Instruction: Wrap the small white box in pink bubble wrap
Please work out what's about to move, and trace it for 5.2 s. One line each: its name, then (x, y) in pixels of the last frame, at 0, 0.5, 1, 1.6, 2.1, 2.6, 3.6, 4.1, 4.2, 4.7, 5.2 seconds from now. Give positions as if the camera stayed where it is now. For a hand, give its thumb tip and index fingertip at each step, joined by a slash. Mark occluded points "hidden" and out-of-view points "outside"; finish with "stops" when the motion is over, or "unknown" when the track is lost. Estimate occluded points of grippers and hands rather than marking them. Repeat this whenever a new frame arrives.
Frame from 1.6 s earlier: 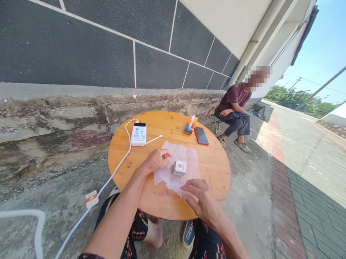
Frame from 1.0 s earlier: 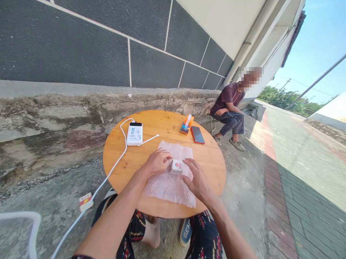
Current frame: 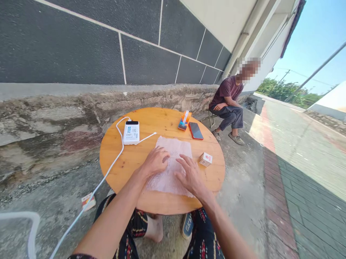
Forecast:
left hand: (165, 161)/(170, 160) (163, 163)/(170, 159) (162, 163)/(170, 160) (164, 161)/(171, 158) (163, 162)/(170, 161) (165, 162)/(170, 159) (147, 179)/(152, 177) (163, 174)/(167, 171) stops
right hand: (176, 172)/(175, 160) (192, 173)/(189, 171) (182, 165)/(179, 162) (176, 179)/(171, 173) (197, 203)/(191, 196) (175, 170)/(170, 164) (183, 168)/(180, 162) (183, 168)/(181, 161) (184, 168)/(182, 162) (174, 166)/(169, 162) (175, 163)/(174, 159)

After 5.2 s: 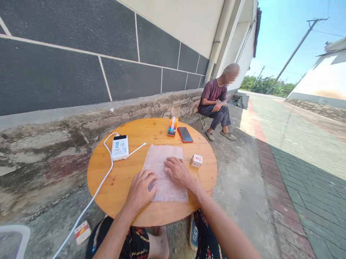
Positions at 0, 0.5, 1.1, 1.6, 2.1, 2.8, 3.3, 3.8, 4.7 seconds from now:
right hand: (167, 169)/(165, 165) (182, 187)/(179, 183) (199, 166)/(199, 154) (193, 167)/(193, 158) (167, 173)/(164, 175) (168, 170)/(167, 174) (166, 172)/(166, 175) (174, 169)/(173, 172) (243, 200)/(241, 203)

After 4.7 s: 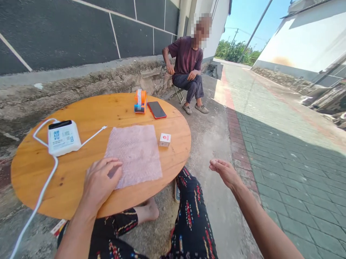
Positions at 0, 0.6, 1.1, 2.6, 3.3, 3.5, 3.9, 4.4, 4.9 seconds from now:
small white box with red logo: (165, 140) (165, 140) (165, 140) (128, 155) stops
pink bubble wrap sheet: (134, 153) (134, 153) (134, 153) (134, 153) (134, 153) (134, 153) (134, 153) (132, 144) (132, 148)
right hand: (212, 161)/(211, 164) (211, 186)/(216, 188) (204, 194)/(204, 197) (136, 158)/(126, 149) (137, 157)/(127, 148) (137, 157)/(127, 147) (141, 180)/(137, 180) (141, 163)/(137, 167) (134, 157)/(130, 145)

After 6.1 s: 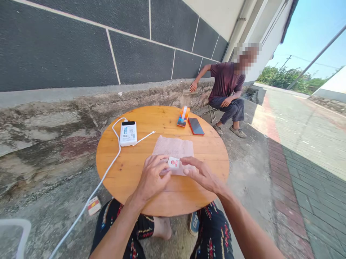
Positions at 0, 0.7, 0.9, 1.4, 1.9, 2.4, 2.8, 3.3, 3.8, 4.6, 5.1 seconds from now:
small white box with red logo: (174, 164) (177, 168) (177, 171) (176, 172) (176, 169) (177, 170) (179, 169) (179, 176) (179, 177) (171, 179) (170, 180)
pink bubble wrap sheet: (173, 155) (175, 158) (175, 160) (172, 164) (171, 166) (175, 161) (176, 160) (175, 164) stops
left hand: (168, 169)/(169, 172) (174, 166)/(175, 168) (174, 170)/(175, 172) (170, 188)/(172, 192) (169, 193)/(172, 197) (171, 177)/(173, 181) (175, 165)/(175, 167) (174, 171)/(174, 174) (173, 173)/(174, 173) (161, 178)/(159, 178) (155, 186)/(152, 193)
right hand: (183, 171)/(180, 160) (188, 167)/(189, 171) (194, 166)/(191, 170) (182, 172)/(177, 163) (180, 173)/(175, 163) (188, 172)/(184, 162) (192, 166)/(190, 159) (193, 169)/(193, 162) (205, 177)/(200, 172) (183, 182)/(174, 177) (183, 182)/(174, 178)

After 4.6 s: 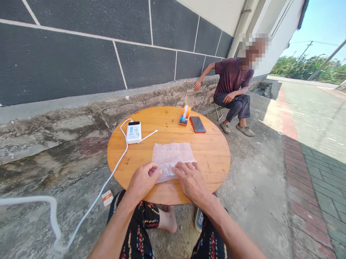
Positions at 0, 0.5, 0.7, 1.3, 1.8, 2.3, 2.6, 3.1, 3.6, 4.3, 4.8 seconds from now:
pink bubble wrap sheet: (172, 160) (173, 160) (174, 161) (176, 160) (175, 160) (175, 160) (177, 158) (179, 158) (179, 157) (178, 157) (181, 160)
left hand: (161, 170)/(160, 171) (155, 177)/(152, 184) (157, 176)/(154, 181) (163, 168)/(159, 172) (165, 168)/(161, 167) (168, 171)/(163, 173) (171, 165)/(167, 167) (175, 171)/(173, 164) (175, 170)/(178, 170) (174, 173)/(180, 172) (173, 173)/(175, 177)
right hand: (180, 175)/(173, 170) (181, 175)/(173, 171) (180, 175)/(173, 171) (180, 174)/(174, 171) (180, 174)/(174, 172) (180, 174)/(173, 172) (179, 173)/(171, 170) (182, 173)/(176, 164) (183, 173)/(177, 158) (183, 173)/(177, 160) (200, 172)/(202, 170)

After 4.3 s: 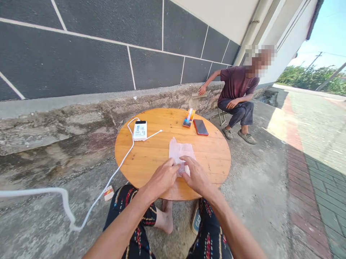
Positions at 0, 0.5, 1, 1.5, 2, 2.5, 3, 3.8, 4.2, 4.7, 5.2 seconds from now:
left hand: (177, 171)/(183, 171) (176, 171)/(177, 175) (175, 171)/(178, 175) (176, 170)/(179, 175) (176, 171)/(179, 175) (176, 171)/(179, 175) (176, 171)/(179, 175) (178, 170)/(180, 175) (177, 171)/(182, 174) (175, 171)/(180, 171) (176, 172)/(180, 163)
right hand: (185, 172)/(181, 159) (201, 172)/(203, 171) (197, 172)/(200, 176) (194, 170)/(194, 174) (189, 169)/(193, 173) (189, 167)/(191, 170) (188, 166)/(192, 168) (189, 165)/(189, 165) (185, 166)/(181, 166) (184, 166)/(182, 155) (183, 172)/(181, 159)

